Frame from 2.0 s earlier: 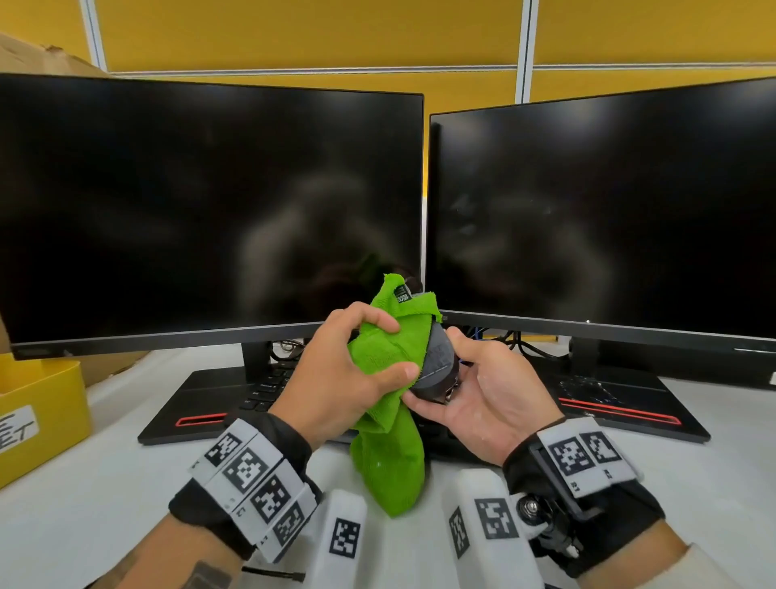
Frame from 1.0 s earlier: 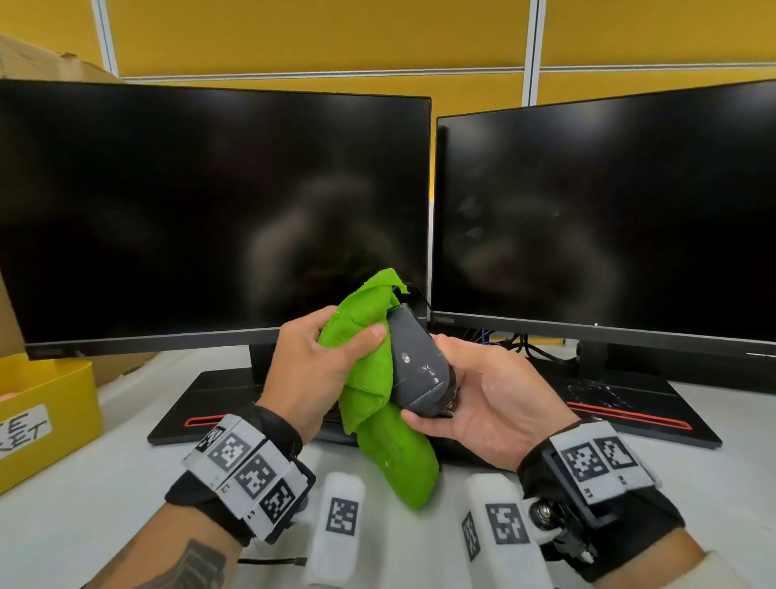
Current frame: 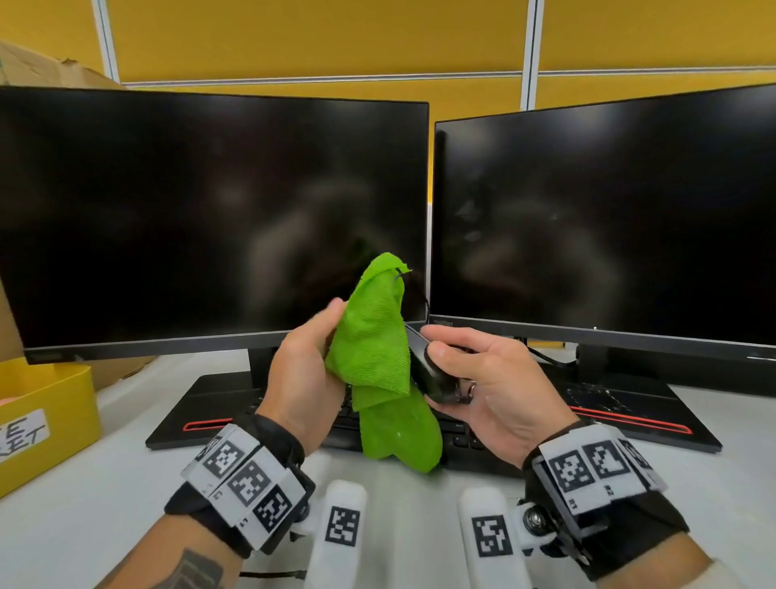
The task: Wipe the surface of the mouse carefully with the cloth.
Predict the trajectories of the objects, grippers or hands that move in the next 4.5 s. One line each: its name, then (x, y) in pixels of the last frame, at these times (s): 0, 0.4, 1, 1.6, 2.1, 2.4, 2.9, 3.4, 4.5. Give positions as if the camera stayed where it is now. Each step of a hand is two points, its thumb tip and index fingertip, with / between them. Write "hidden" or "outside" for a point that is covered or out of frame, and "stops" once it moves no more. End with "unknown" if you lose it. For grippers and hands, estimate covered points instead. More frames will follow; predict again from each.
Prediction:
black wired mouse: (429, 367) (414, 363) (411, 368) (412, 375) (410, 373) (421, 375) (432, 369) (425, 373) (437, 368)
green cloth: (381, 362) (384, 375) (382, 378) (379, 378) (369, 386) (376, 392) (382, 391) (375, 393) (411, 429)
left hand: (342, 301)/(380, 295) (374, 322)/(382, 311) (371, 321)/(384, 311) (371, 323)/(387, 314) (367, 327)/(383, 319) (378, 329)/(396, 323) (387, 348)/(395, 318) (380, 339)/(389, 323) (438, 391)/(440, 344)
right hand: (429, 351)/(419, 333) (408, 372)/(407, 340) (407, 373)/(404, 342) (415, 373)/(406, 336) (425, 366)/(404, 339) (433, 367)/(407, 340) (452, 352)/(412, 341) (440, 349)/(400, 343) (445, 332)/(393, 351)

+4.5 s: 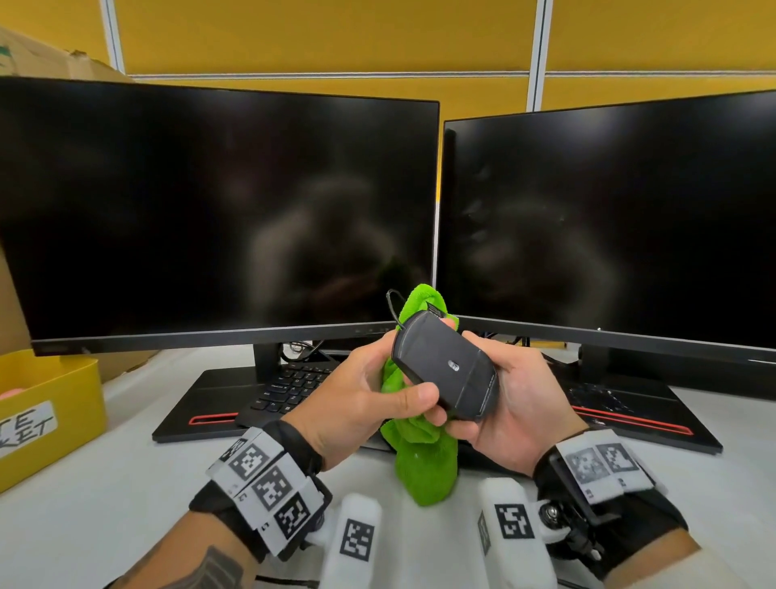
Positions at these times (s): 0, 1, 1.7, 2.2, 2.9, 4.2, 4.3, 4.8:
black wired mouse: (445, 366) (417, 369) (417, 367) (415, 383) (423, 382) (417, 378) (402, 371) (395, 395)
green cloth: (420, 425) (470, 411) (468, 413) (467, 417) (468, 421) (473, 409) (467, 406) (464, 406)
left hand: (448, 388)/(448, 342) (407, 349)/(432, 347) (422, 350)/(450, 327) (431, 361)/(452, 333) (436, 368)/(458, 352) (411, 358)/(439, 350) (399, 345)/(426, 335) (413, 337)/(433, 383)
right hand: (453, 330)/(401, 348) (507, 289)/(491, 314) (447, 328)/(445, 315) (434, 345)/(435, 331) (447, 340)/(444, 337) (477, 326)/(473, 320) (494, 334)/(474, 326) (508, 318)/(496, 307)

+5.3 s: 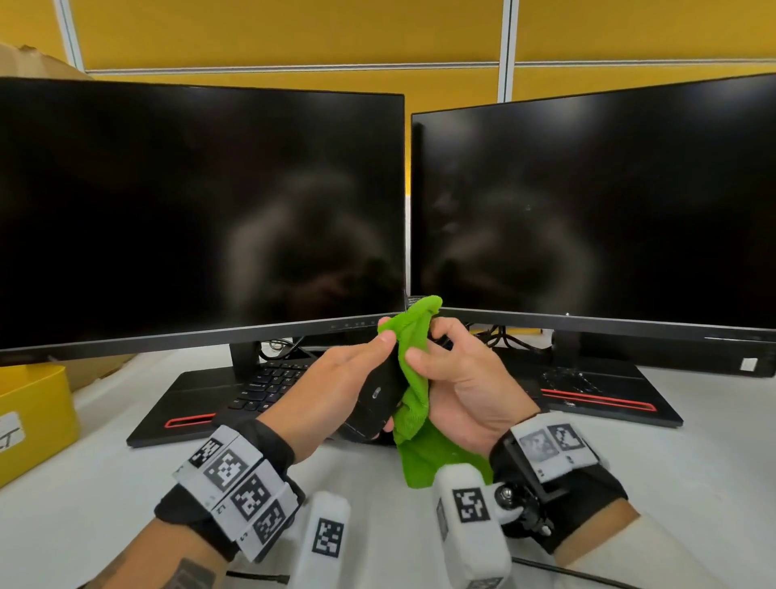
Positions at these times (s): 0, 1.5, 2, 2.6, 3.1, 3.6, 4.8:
black wired mouse: (377, 392) (261, 336) (237, 321) (207, 303) (360, 347) (349, 333) (367, 355)
green cloth: (418, 391) (472, 407) (470, 402) (467, 396) (430, 398) (409, 394) (419, 391)
left hand: (397, 329)/(419, 379) (275, 330)/(307, 308) unknown
right hand: (399, 360)/(412, 319) (523, 336)/(504, 332) unknown

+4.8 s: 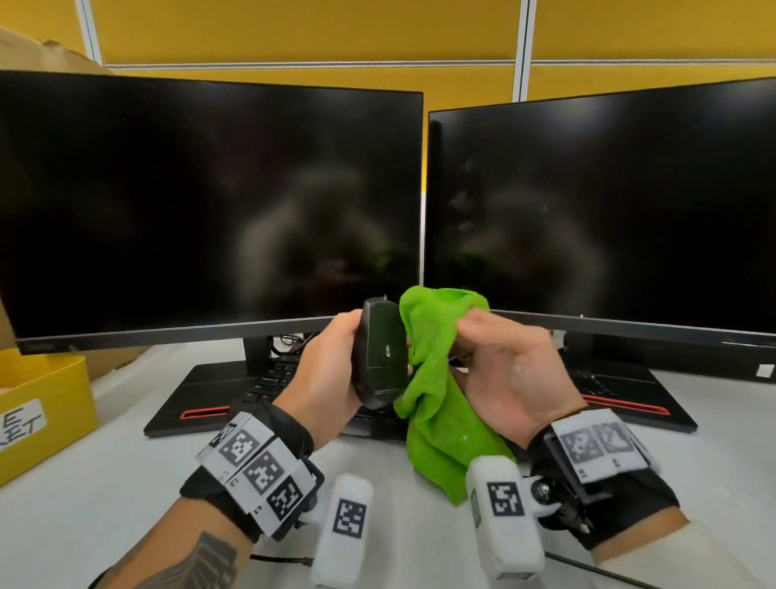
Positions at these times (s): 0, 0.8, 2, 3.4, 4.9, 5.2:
black wired mouse: (382, 352) (392, 361) (372, 310) (399, 337) (402, 347) (407, 349)
green cloth: (435, 389) (431, 408) (414, 414) (434, 405) (438, 397) (437, 398)
left hand: (363, 311)/(395, 324) (383, 309)/(422, 345) (354, 294)/(402, 317) (374, 281)/(398, 303) (405, 301)/(394, 301) (415, 306)/(394, 301)
right hand: (461, 329)/(422, 320) (407, 360)/(423, 331) (377, 384)/(376, 371) (424, 339)/(429, 326) (430, 330)/(418, 316) (422, 349)/(425, 309)

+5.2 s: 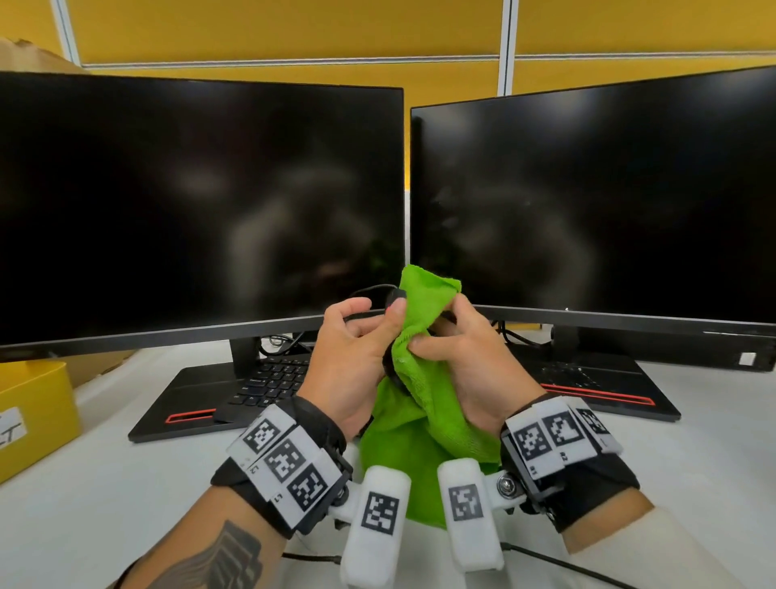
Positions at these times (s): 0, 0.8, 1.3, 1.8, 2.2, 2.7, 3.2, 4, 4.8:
black wired mouse: (392, 346) (458, 322) (448, 331) (442, 327) (431, 319) (422, 310) (422, 306) (431, 321) (431, 328)
green cloth: (422, 395) (439, 396) (426, 390) (427, 390) (421, 386) (410, 370) (408, 380) (419, 390) (422, 395)
left hand: (398, 303)/(378, 299) (433, 385)/(425, 363) (403, 329)/(419, 341) (413, 349)/(421, 305) (417, 334)/(419, 296) (408, 302)/(420, 324) (419, 315)/(409, 333) (424, 348)/(430, 328) (441, 347)/(426, 352)
right hand: (406, 346)/(409, 306) (479, 270)/(462, 310) (476, 289)/(460, 306) (481, 310)/(440, 291) (441, 318)/(450, 304) (448, 319)/(452, 300) (445, 305)/(439, 319) (491, 298)/(471, 292) (455, 312)/(448, 323)

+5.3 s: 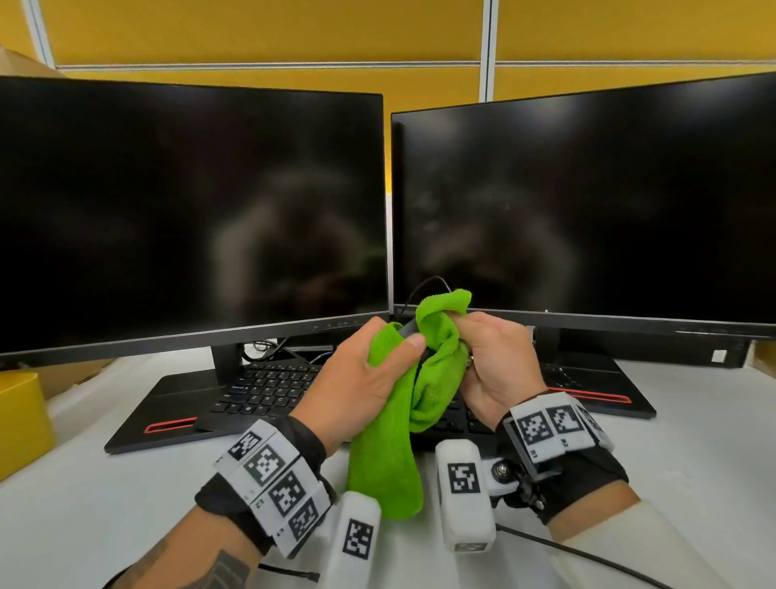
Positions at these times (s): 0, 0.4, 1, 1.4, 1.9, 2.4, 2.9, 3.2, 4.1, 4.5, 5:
black wired mouse: (411, 330) (413, 323) (413, 335) (412, 336) (395, 322) (397, 331) (391, 330) (396, 326) (405, 335) (413, 334) (431, 351)
green cloth: (404, 398) (403, 383) (400, 394) (398, 392) (386, 386) (369, 370) (385, 394) (388, 394) (384, 387) (392, 382) (400, 394)
left hand: (425, 335)/(398, 361) (395, 322)/(386, 339) (417, 345)/(390, 358) (410, 330)/(392, 356) (382, 302)/(366, 340) (311, 286)/(359, 296) (396, 313)/(395, 342) (370, 302)/(403, 300) (409, 312)/(390, 337) (395, 326)/(407, 305) (400, 344)/(423, 312)
right hand: (436, 313)/(433, 319) (465, 307)/(459, 283) (436, 305)/(429, 323) (413, 322)/(425, 319) (393, 344)/(383, 320) (418, 330)/(415, 315) (405, 343)/(392, 338) (400, 355)/(396, 325) (414, 331)/(394, 324) (430, 327)/(414, 320) (467, 304)/(451, 319)

